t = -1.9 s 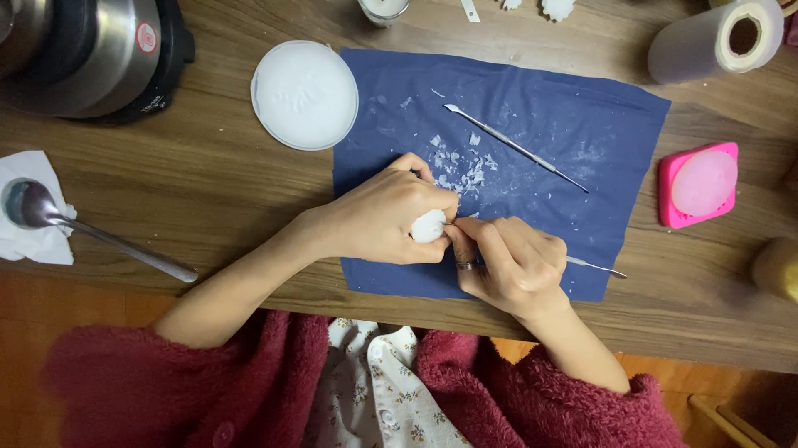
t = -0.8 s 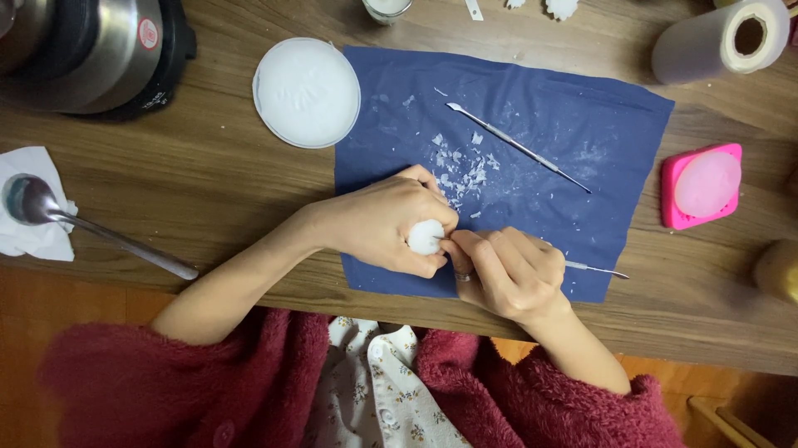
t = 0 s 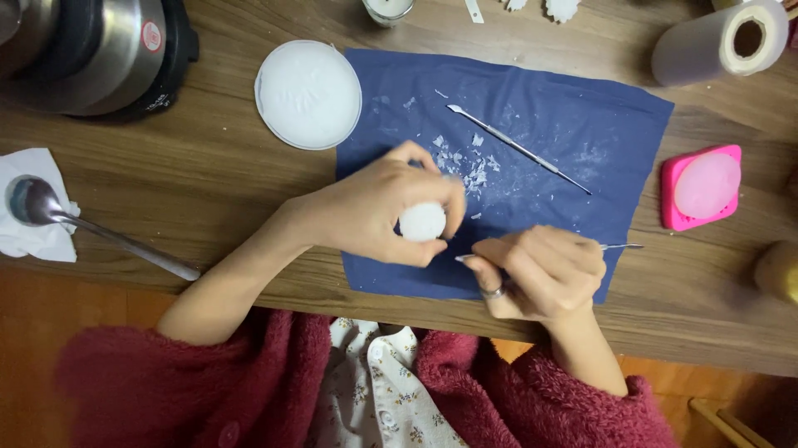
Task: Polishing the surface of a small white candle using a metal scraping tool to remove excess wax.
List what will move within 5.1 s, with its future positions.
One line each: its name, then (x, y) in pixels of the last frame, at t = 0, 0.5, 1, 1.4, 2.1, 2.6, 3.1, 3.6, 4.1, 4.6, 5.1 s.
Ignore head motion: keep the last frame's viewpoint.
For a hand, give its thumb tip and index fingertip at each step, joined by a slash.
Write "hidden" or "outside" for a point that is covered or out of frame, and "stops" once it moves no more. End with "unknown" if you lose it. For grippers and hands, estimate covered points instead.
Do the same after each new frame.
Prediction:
small white candle: (421, 221) (433, 178) (442, 213) (440, 223) (433, 232) (429, 239) (432, 212) (438, 204) (444, 219) (444, 225) (439, 237)
metal scraping tool: (549, 251) (552, 235) (549, 244) (545, 253) (540, 256) (534, 255) (574, 243) (550, 234) (549, 241) (545, 247) (546, 250)
left hand: (443, 251)/(453, 227) (456, 203)/(465, 157) (462, 205)/(462, 196) (460, 216)/(461, 206) (444, 243)/(441, 236) (437, 256)/(433, 249) (448, 238)/(456, 200) (460, 205)/(461, 190) (468, 211)/(459, 201) (467, 219)/(466, 205) (454, 244)/(456, 230)
right hand: (473, 259)/(479, 254) (487, 210)/(482, 214) (485, 211)/(481, 217) (478, 219)/(474, 225) (465, 232)/(470, 240) (460, 240)/(464, 249) (473, 247)/(500, 248) (484, 208)/(480, 212) (479, 217)/(477, 221) (478, 218)/(475, 226) (474, 228)/(476, 236)

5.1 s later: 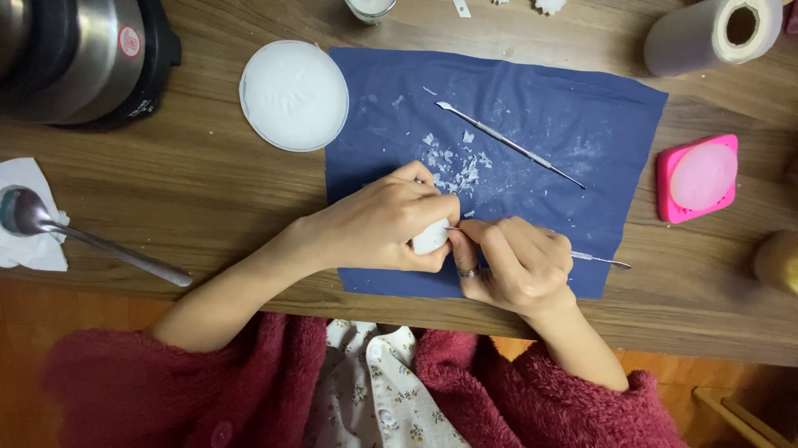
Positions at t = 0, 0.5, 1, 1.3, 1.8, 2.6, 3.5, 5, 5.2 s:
small white candle: (430, 236) (428, 240) (427, 244) (433, 238) (429, 179) (433, 207) (426, 228) (416, 252) (415, 253)
metal scraping tool: (537, 248) (536, 251) (536, 254) (565, 262) (565, 215) (541, 239) (530, 248) (524, 256) (522, 257)
left hand: (446, 243)/(447, 229) (444, 257)/(435, 238) (442, 268)/(424, 249) (442, 258)/(445, 241) (454, 206)/(447, 171) (458, 205)/(456, 196) (444, 233)/(440, 228) (432, 274)/(418, 270) (431, 277)/(410, 269)
right hand: (464, 227)/(467, 235) (459, 232)/(460, 237) (457, 235)/(460, 242) (518, 272)/(503, 272) (467, 184)/(504, 202) (477, 209)/(475, 216) (467, 227)/(467, 231) (461, 266)/(451, 253) (461, 268)/(452, 258)

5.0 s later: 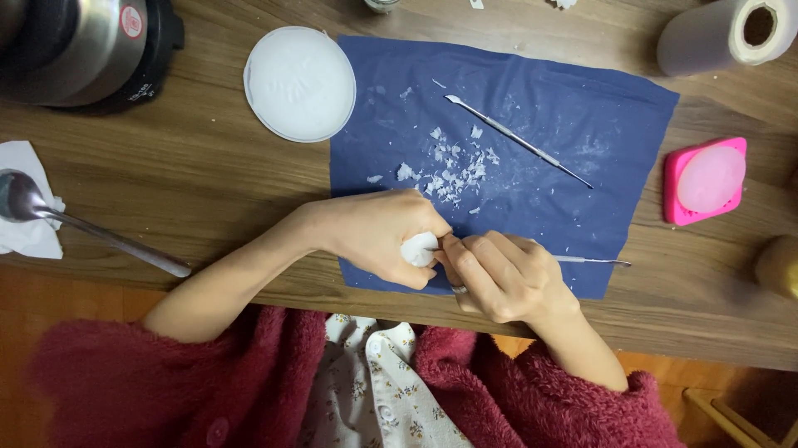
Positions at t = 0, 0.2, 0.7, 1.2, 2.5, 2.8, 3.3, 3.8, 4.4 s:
small white candle: (419, 249) (417, 251) (417, 246) (428, 228) (447, 187) (445, 207) (443, 217) (437, 221) (432, 225)
metal scraping tool: (529, 256) (526, 257) (523, 248) (536, 233) (564, 225) (555, 234) (548, 244) (541, 244) (537, 247)
left hand: (434, 272)/(420, 268) (434, 274)/(412, 267) (428, 268)/(414, 261) (432, 251)/(443, 234) (469, 194)/(486, 161) (471, 198)/(476, 184) (474, 219)/(460, 199) (457, 225)/(463, 207) (442, 235)/(452, 223)
right hand: (465, 265)/(454, 252) (465, 266)/(455, 256) (458, 264)/(451, 250) (444, 237)/(456, 232) (503, 205)/(494, 207) (492, 207)/(487, 209) (483, 214)/(479, 218) (475, 219)/(473, 225) (466, 225)/(469, 233)

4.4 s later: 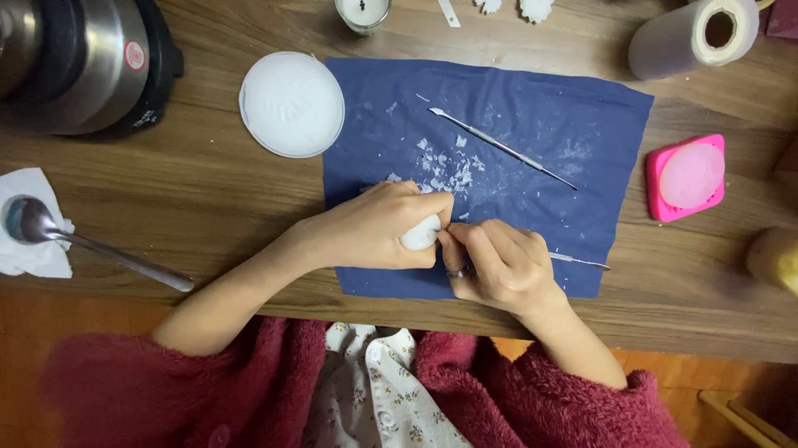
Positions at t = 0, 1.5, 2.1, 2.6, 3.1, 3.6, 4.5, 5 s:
small white candle: (420, 233) (420, 206) (425, 208) (425, 214) (426, 220) (421, 228) (407, 198) (415, 198)
metal scraping tool: (521, 249) (560, 231) (522, 232) (520, 242) (516, 248) (512, 251) (544, 233) (534, 233)
left hand: (431, 242)/(440, 230) (447, 220)/(447, 194) (448, 203)/(445, 194) (445, 196)/(448, 202) (444, 209)/(447, 205) (432, 224)/(459, 197) (433, 194)/(433, 196) (440, 202)/(443, 194)
right hand: (453, 231)/(456, 238) (477, 202)/(487, 211) (468, 211)/(461, 212) (462, 220)/(457, 222) (458, 222)/(455, 230) (451, 230)/(451, 236) (465, 226)/(483, 236) (477, 216)/(471, 218)

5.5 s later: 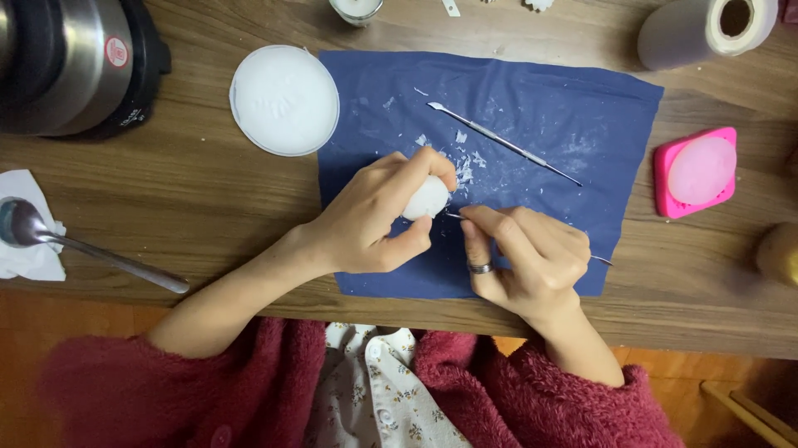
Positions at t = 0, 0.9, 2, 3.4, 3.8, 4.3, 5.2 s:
small white candle: (425, 198) (417, 204) (424, 218) (416, 237) (414, 241) (411, 247) (408, 253)
metal scraping tool: (529, 238) (525, 237) (523, 245) (518, 252) (517, 254) (514, 255) (513, 259)
left hand: (426, 216)/(454, 184) (444, 208)/(442, 190) (447, 209)/(441, 206) (433, 235)/(432, 231) (427, 245)/(424, 241) (425, 257)/(407, 252) (422, 265)/(396, 261)
right hand: (469, 219)/(463, 220) (467, 213)/(464, 216) (463, 217)/(460, 224) (451, 234)/(457, 239) (448, 237)/(452, 243) (443, 244)/(446, 249) (441, 252)/(444, 258)

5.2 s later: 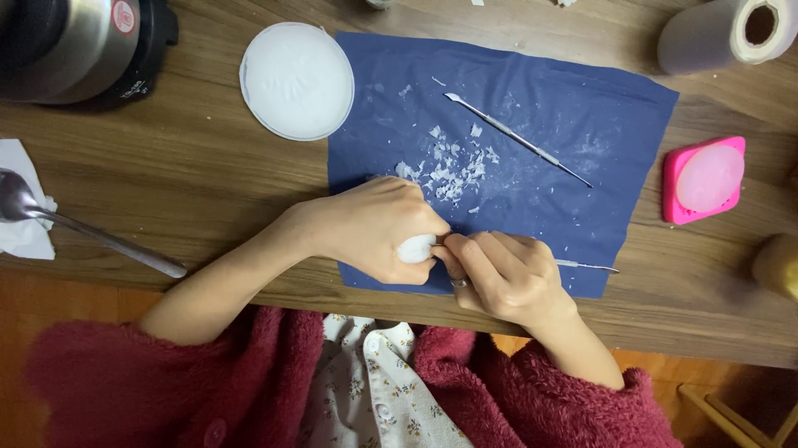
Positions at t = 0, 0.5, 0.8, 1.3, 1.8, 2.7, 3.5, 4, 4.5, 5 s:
small white candle: (416, 248) (414, 254) (413, 256) (412, 257) (412, 256) (429, 203) (437, 219) (434, 228) (430, 237) (424, 246)
metal scraping tool: (524, 258) (522, 258) (520, 258) (517, 259) (514, 256) (530, 239) (526, 245) (526, 248) (527, 248) (530, 252)
left hand: (430, 260)/(404, 255) (426, 266)/(395, 256) (425, 267)/(393, 256) (423, 271)/(393, 257) (422, 267)/(395, 255) (458, 193)/(453, 198) (461, 202)/(457, 210) (450, 215)/(466, 202) (441, 227)/(450, 222) (434, 244)/(431, 242)
right hand: (451, 247)/(453, 253) (450, 251)/(450, 256) (447, 254)/(448, 257) (445, 257)/(446, 258) (445, 255)/(445, 258) (471, 214)/(468, 216) (468, 221)/(461, 226) (463, 227)/(461, 233) (458, 233)/(457, 240) (453, 244)/(454, 252)

